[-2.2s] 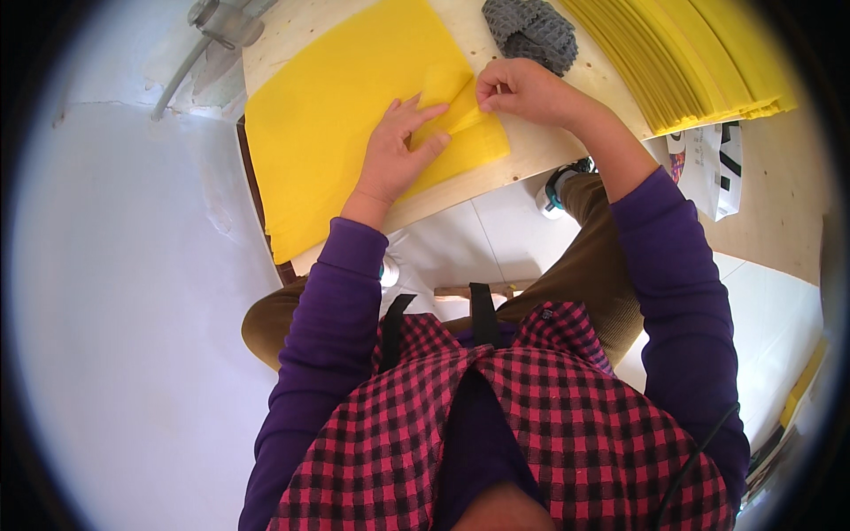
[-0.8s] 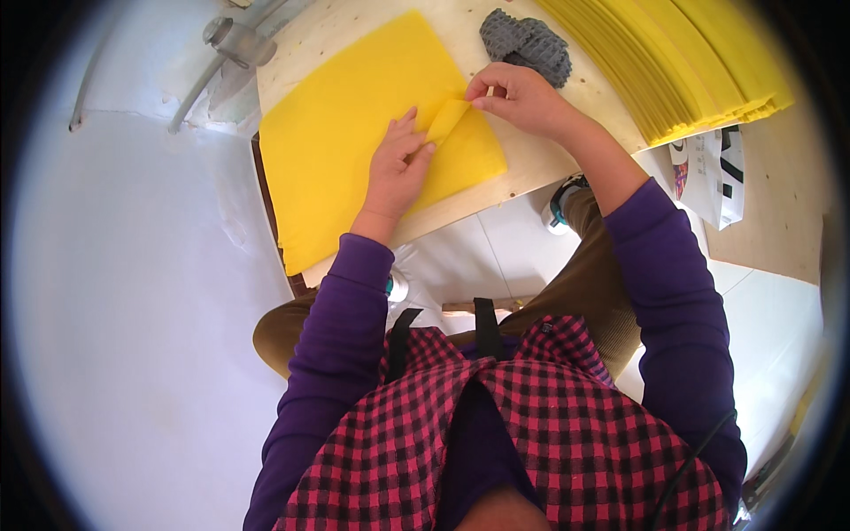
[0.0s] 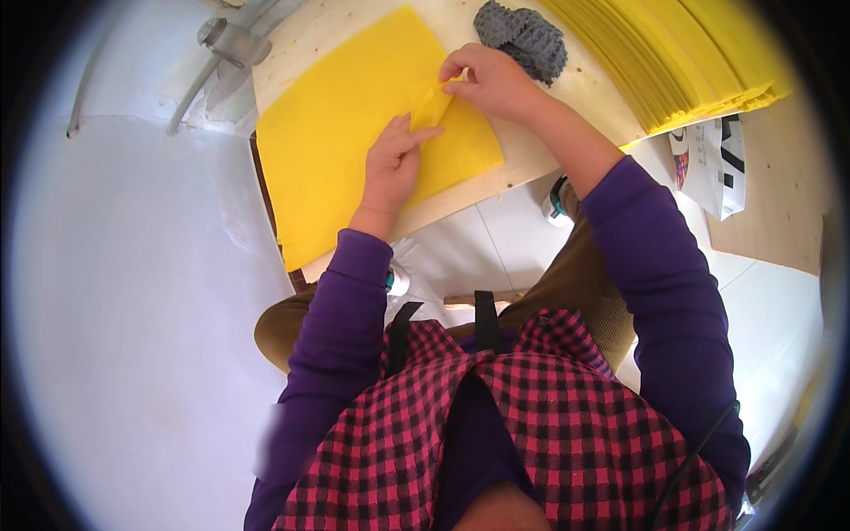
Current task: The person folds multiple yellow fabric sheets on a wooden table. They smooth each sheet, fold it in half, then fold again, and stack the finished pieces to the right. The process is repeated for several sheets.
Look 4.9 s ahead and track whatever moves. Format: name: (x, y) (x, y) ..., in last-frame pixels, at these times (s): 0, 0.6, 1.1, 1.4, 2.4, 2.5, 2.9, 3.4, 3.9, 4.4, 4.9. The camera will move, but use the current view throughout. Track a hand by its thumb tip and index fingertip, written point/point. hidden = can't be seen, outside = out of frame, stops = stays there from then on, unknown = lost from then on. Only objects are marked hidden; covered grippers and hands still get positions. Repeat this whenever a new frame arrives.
gray textured cloth: (523, 37) (523, 37) (523, 37) (523, 37) (514, 42) (513, 49) (514, 61) stops
left hand: (418, 138)/(435, 126) (437, 151)/(438, 129) (439, 155)/(440, 133) (422, 147)/(423, 113) (419, 143)/(441, 135) (421, 143)/(442, 134) (422, 142)/(440, 133) (436, 149)/(442, 133) (427, 144)/(424, 111) (421, 141)/(441, 117) (433, 150)/(439, 119)
right hand: (449, 92)/(450, 82) (483, 133)/(482, 122) (472, 119)/(473, 111) (491, 124)/(486, 114) (514, 61)/(521, 60) (509, 64)/(522, 65) (496, 133)/(493, 123) (484, 121)/(484, 117) (492, 135)/(486, 122) (485, 124)/(483, 119) (476, 115)/(474, 106)

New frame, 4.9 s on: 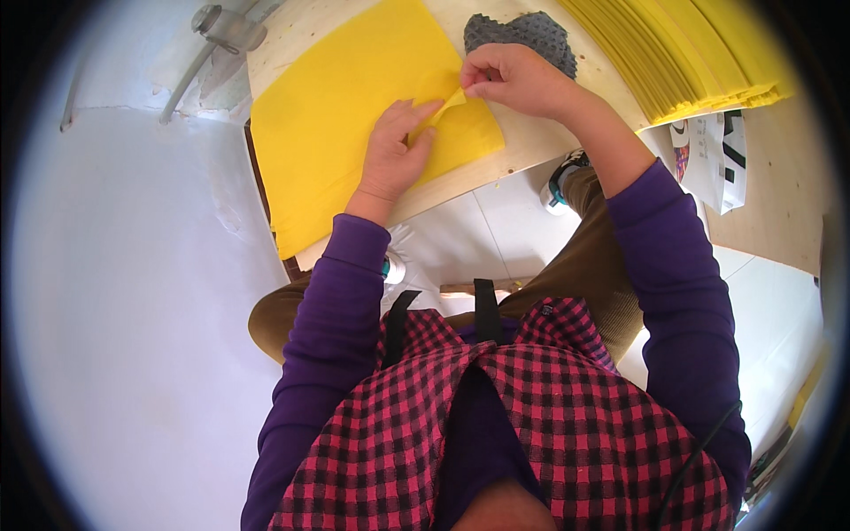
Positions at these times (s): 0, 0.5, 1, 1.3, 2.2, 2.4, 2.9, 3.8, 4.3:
left hand: (431, 134)/(438, 103) (421, 118)/(425, 81) (429, 131)/(441, 108) (430, 129)/(436, 106) (431, 137)/(440, 117) (433, 134)/(436, 110) (419, 128)/(440, 103) (417, 125)/(441, 115) (419, 122)/(439, 113)
right hand: (477, 99)/(474, 90) (495, 125)/(490, 111) (480, 105)/(482, 100) (478, 101)/(477, 89) (476, 104)/(478, 98) (479, 99)/(478, 90) (490, 123)/(488, 114) (506, 46)/(515, 47) (498, 129)/(493, 114)

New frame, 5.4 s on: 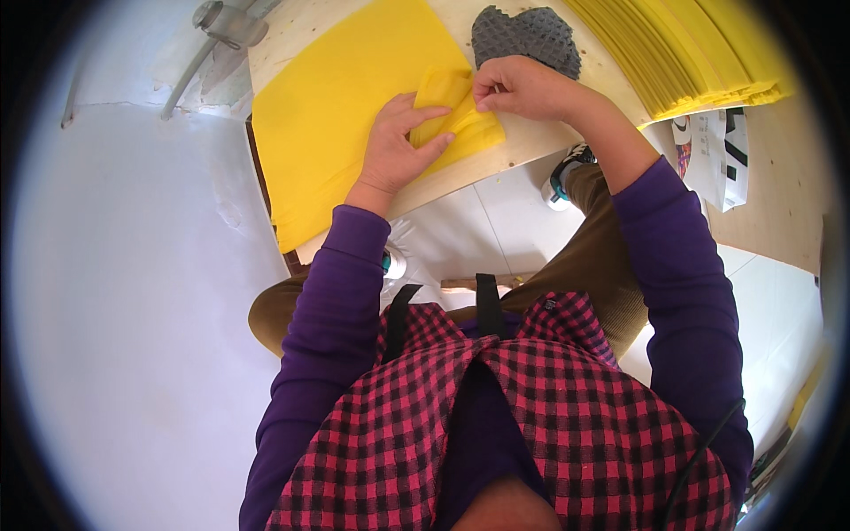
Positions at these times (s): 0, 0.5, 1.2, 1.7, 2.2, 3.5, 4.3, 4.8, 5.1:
left hand: (448, 139)/(445, 113) (449, 138)/(446, 113) (449, 138)/(446, 114) (448, 138)/(445, 114) (448, 138)/(446, 114) (445, 135)/(444, 115) (434, 126)/(435, 115) (432, 127)/(425, 97) (419, 120)/(420, 84)
right hand: (484, 107)/(486, 99) (485, 108)/(487, 101) (485, 107)/(487, 101) (484, 107)/(486, 100) (484, 107)/(486, 100) (481, 103)/(483, 98) (481, 85)/(478, 78) (455, 84)/(454, 75) (452, 76)/(452, 69)

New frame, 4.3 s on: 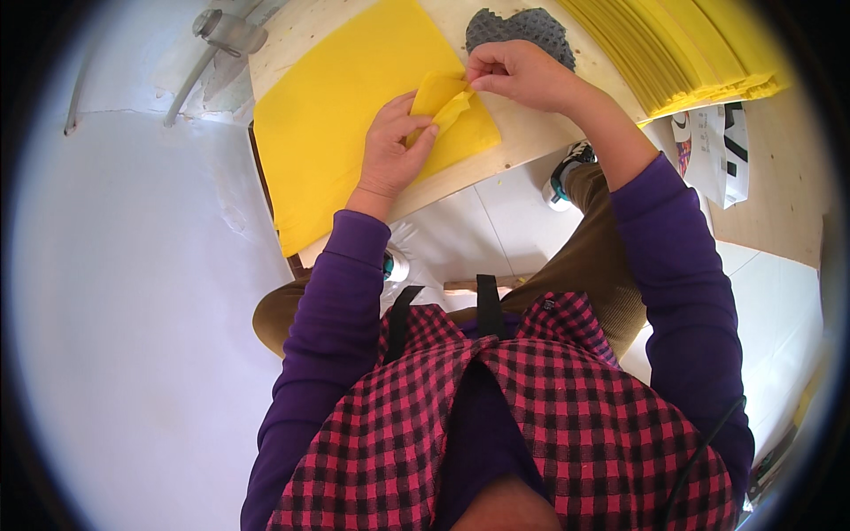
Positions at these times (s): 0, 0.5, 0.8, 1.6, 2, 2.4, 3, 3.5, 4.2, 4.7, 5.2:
gray textured cloth: (522, 31) (522, 31) (522, 31) (522, 31) (522, 31) (522, 31) (522, 31) (522, 31) (509, 48) (509, 48) (519, 42)
left hand: (432, 130)/(432, 119) (429, 130)/(422, 101) (417, 124)/(416, 89) (420, 129)/(434, 125) (443, 142)/(437, 127) (439, 137)/(436, 128) (439, 139)/(434, 129) (444, 142)/(436, 129) (433, 133)/(427, 126) stops
right hand: (477, 88)/(474, 81) (451, 88)/(450, 78) (448, 80)/(448, 73) (489, 123)/(489, 114) (479, 109)/(480, 104) (474, 91)/(473, 86) (488, 104)/(482, 95) (492, 126)/(463, 111) (501, 71)/(498, 53) (498, 69)/(503, 67) (485, 120)/(483, 112)

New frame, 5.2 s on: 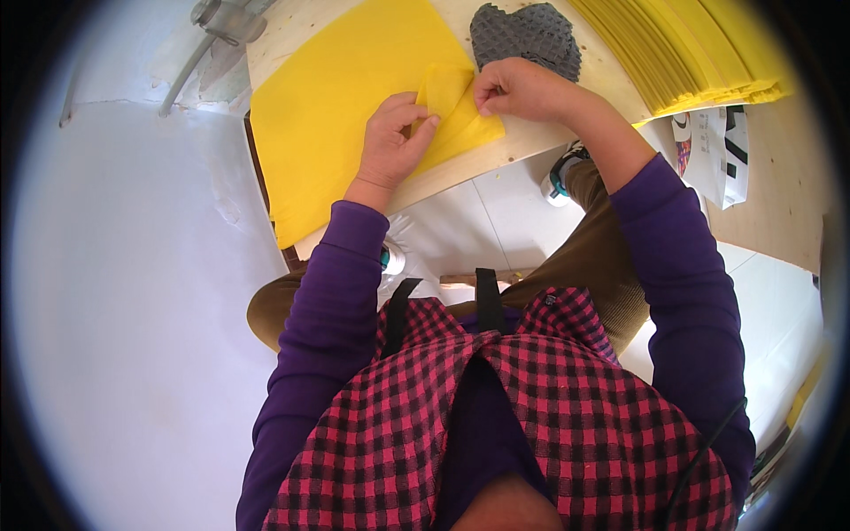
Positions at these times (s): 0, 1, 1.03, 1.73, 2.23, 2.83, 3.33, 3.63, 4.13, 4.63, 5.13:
left hand: (432, 120)/(427, 115) (434, 124)/(428, 115) (434, 124)/(428, 115) (439, 127)/(430, 114) (440, 132)/(432, 114) (435, 126)/(430, 113) (439, 128)/(433, 114) (436, 126)/(430, 115) (437, 127)/(432, 115) (438, 126)/(433, 115) (447, 133)/(437, 115)
right hand: (488, 113)/(486, 105) (494, 117)/(491, 109) (494, 118)/(490, 110) (482, 107)/(488, 99) (473, 91)/(475, 86) (489, 116)/(488, 107) (484, 100)/(484, 91) (493, 123)/(489, 112) (490, 116)/(488, 105) (490, 120)/(490, 109) (483, 104)/(488, 99)

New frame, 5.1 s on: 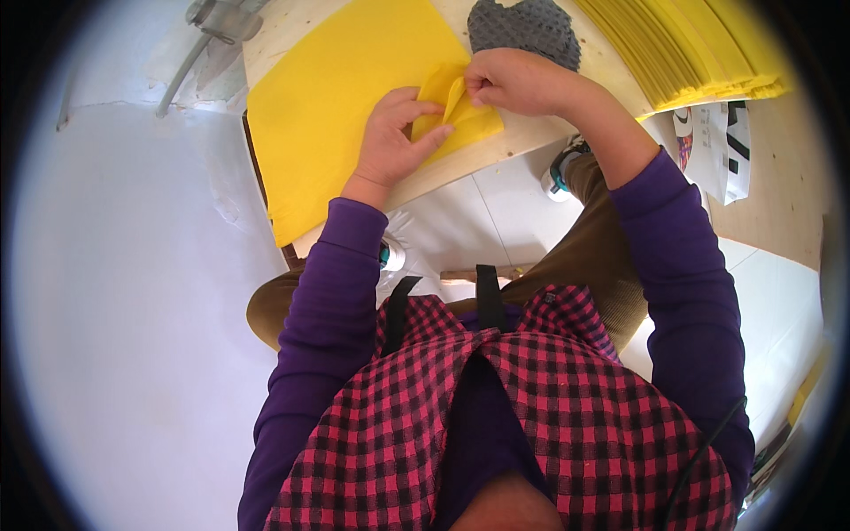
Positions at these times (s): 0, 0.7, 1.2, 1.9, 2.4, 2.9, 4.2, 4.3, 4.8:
bunch of yellow fabric sheets: (361, 105) (356, 104) (357, 104) (355, 109) (344, 115) (355, 120) (338, 110) (337, 111) (347, 112)
left hand: (445, 128)/(435, 111) (443, 129)/(443, 78) (445, 133)/(456, 105) (448, 135)/(451, 107) (437, 119)/(439, 97) (284, 189)/(254, 164) (267, 184)/(244, 168) (269, 185)/(245, 169) (267, 177)/(256, 164)
right hand: (481, 99)/(486, 93) (505, 59)/(488, 25) (482, 17)/(461, 13) (453, 18)/(434, 20) (469, 100)/(446, 73) (459, 61)/(454, 56) (466, 33)/(461, 34) stops

